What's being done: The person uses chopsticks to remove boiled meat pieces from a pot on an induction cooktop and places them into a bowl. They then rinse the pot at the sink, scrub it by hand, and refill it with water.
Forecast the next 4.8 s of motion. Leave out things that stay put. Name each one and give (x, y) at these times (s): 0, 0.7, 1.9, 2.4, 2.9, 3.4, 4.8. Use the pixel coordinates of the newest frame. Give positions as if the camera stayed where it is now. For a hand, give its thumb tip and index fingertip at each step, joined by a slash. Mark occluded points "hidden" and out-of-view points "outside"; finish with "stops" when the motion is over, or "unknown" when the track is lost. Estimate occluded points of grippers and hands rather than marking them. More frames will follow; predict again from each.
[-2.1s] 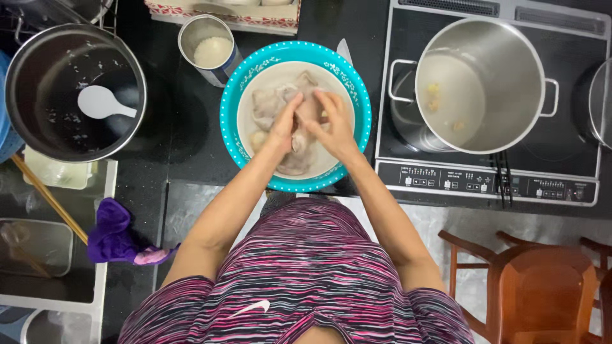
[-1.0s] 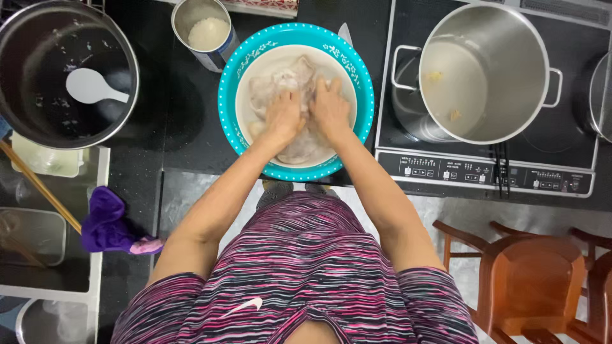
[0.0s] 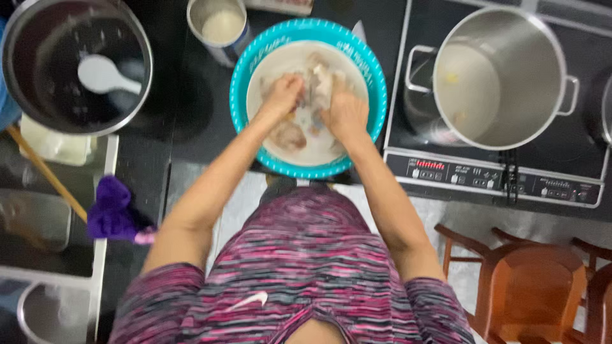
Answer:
round pork chunk: (288, 136) (299, 106) (304, 151) stops
pale pork chunk: hidden hidden (318, 134) (316, 126) (312, 119) (313, 121) (326, 122)
left hand: (302, 82)/(304, 87) (303, 133)/(292, 128) (310, 137)/(320, 113) (306, 139)/(306, 107) (312, 128)/(312, 111) (307, 133)/(313, 111) (316, 137)/(305, 123)
right hand: (321, 110)/(339, 79) (318, 130)/(313, 105) (312, 153)/(308, 124) (317, 145)/(330, 123) (312, 139)/(328, 124) (317, 139)/(331, 129) (338, 122)/(334, 116)

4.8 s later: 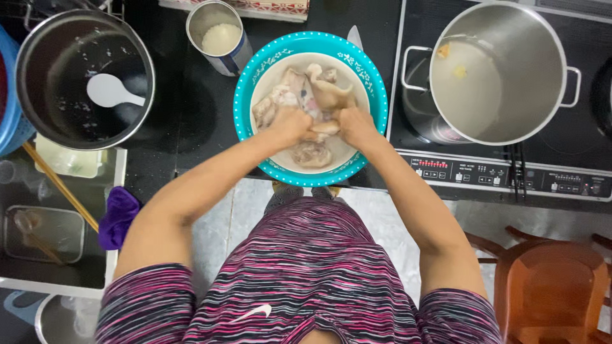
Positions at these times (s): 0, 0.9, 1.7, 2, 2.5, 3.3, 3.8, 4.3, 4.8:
pale pork chunk: (324, 126) (320, 128) (326, 122) (322, 135) stops
left hand: (316, 142)/(305, 129) (323, 120)/(317, 115) (308, 134)/(310, 124) (302, 136)/(310, 124) (306, 135)/(305, 125) (319, 95)/(306, 92) (317, 84)/(312, 83) (319, 95)/(313, 93) (318, 91)/(311, 81)
right hand: (337, 126)/(333, 120) (339, 120)/(342, 116) (316, 137)/(338, 101) (328, 127)/(333, 109) (341, 123)/(341, 117) (320, 103)/(324, 93) (324, 87)/(338, 71) (320, 81)/(330, 72) (325, 92)/(336, 72)

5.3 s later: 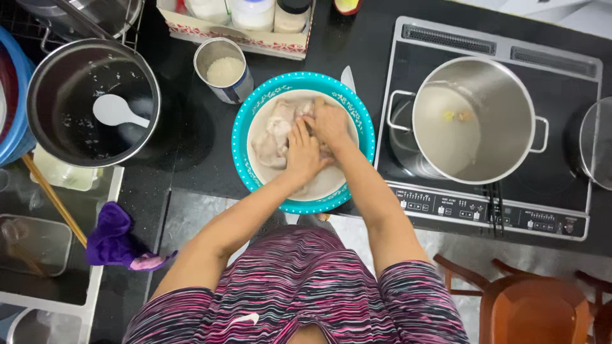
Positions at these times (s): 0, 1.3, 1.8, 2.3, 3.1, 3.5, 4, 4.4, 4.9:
stainless steel stockpot: (471, 121) (471, 121) (471, 121) (471, 121) (471, 121) (464, 124) (507, 169) (353, 252) (164, 308)
long pork trotter piece: (314, 115) (331, 116) (326, 128) (326, 128) (326, 128) (326, 128) (326, 128) hidden hidden
left hand: (329, 160)/(308, 128) (301, 178)/(307, 138) (297, 161)/(303, 142) (303, 161)/(302, 158) (377, 101)/(374, 93) (387, 108)/(386, 116) (365, 178)/(373, 184) (231, 342)/(254, 330) outside
right hand: (303, 117)/(320, 102) (316, 121)/(324, 119) (331, 149)/(339, 146) (314, 157)/(317, 150) (556, 170)/(543, 167) (539, 131)/(527, 130) outside (452, 154)/(430, 154) (205, 158)/(200, 160)

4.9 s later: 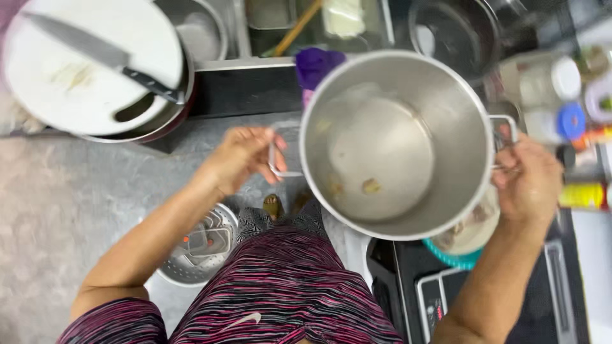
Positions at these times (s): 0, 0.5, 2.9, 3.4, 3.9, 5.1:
stainless steel stockpot: (395, 145) (352, 69) outside outside outside outside
left hand: (273, 128)/(285, 146) (243, 103)/(259, 122) unknown
right hand: (518, 142)/(503, 136) (460, 11)/(444, 9) (210, 30)/(207, 27) (205, 15)/(199, 14) (248, 19)/(244, 21) outside

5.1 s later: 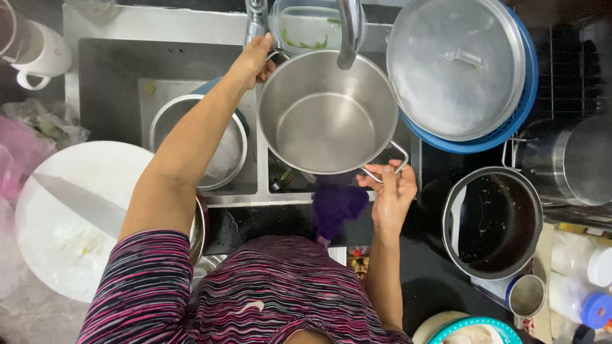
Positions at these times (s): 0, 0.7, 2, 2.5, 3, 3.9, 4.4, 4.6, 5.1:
stainless steel stockpot: (327, 113) (325, 116) (327, 111) (310, 161) (304, 180) (212, 227) (301, 178) (327, 169) (316, 171)
left hand: (268, 36)/(272, 42) (263, 56)/(261, 59) (274, 50)/(273, 62) (206, 113)/(215, 129) (197, 133)/(206, 147) (143, 200)/(152, 206) (192, 148)/(205, 159) (217, 152)/(227, 162) (201, 145)/(219, 156)
right hand: (389, 166)/(389, 161) (394, 163)/(393, 159) (385, 163)/(388, 157) (397, 180)/(388, 179) (401, 185)/(393, 180) (347, 207)/(335, 194) (413, 192)/(406, 176) (426, 177)/(419, 161) (416, 174)/(411, 159)

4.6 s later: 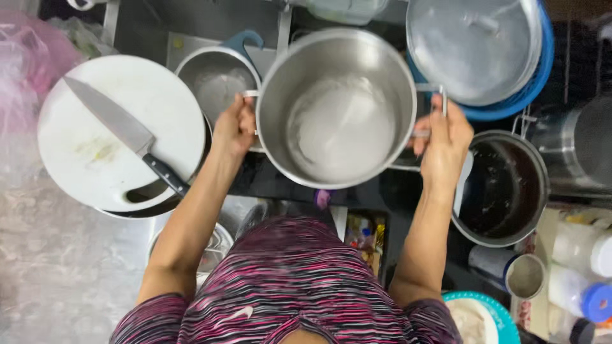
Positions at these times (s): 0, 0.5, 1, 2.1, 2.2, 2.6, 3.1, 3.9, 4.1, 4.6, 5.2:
stainless steel stockpot: (336, 109) (325, 107) (322, 85) (285, 58) (291, 59) (308, 71) (293, 52) (293, 59) (292, 46) (276, 57) (213, 34)
left hand: (232, 90)/(240, 100) (218, 72)/(233, 84) (210, 62)/(227, 86) (176, 40)/(187, 66) (185, 55)/(196, 77) (222, 73)/(231, 91) outside/(224, 5) (343, 95)/(322, 97) (334, 78)/(320, 77) outside outside/(64, 7)
right hand: (432, 110)/(427, 97) (423, 114)/(420, 101) (442, 82)/(422, 92) (386, 50)/(376, 57) (394, 45)/(384, 53) (393, 53)/(388, 53) (355, 80)/(348, 78) (314, 80)/(313, 84) (321, 81)/(320, 84) (354, 80)/(347, 82) (302, 9)/outside

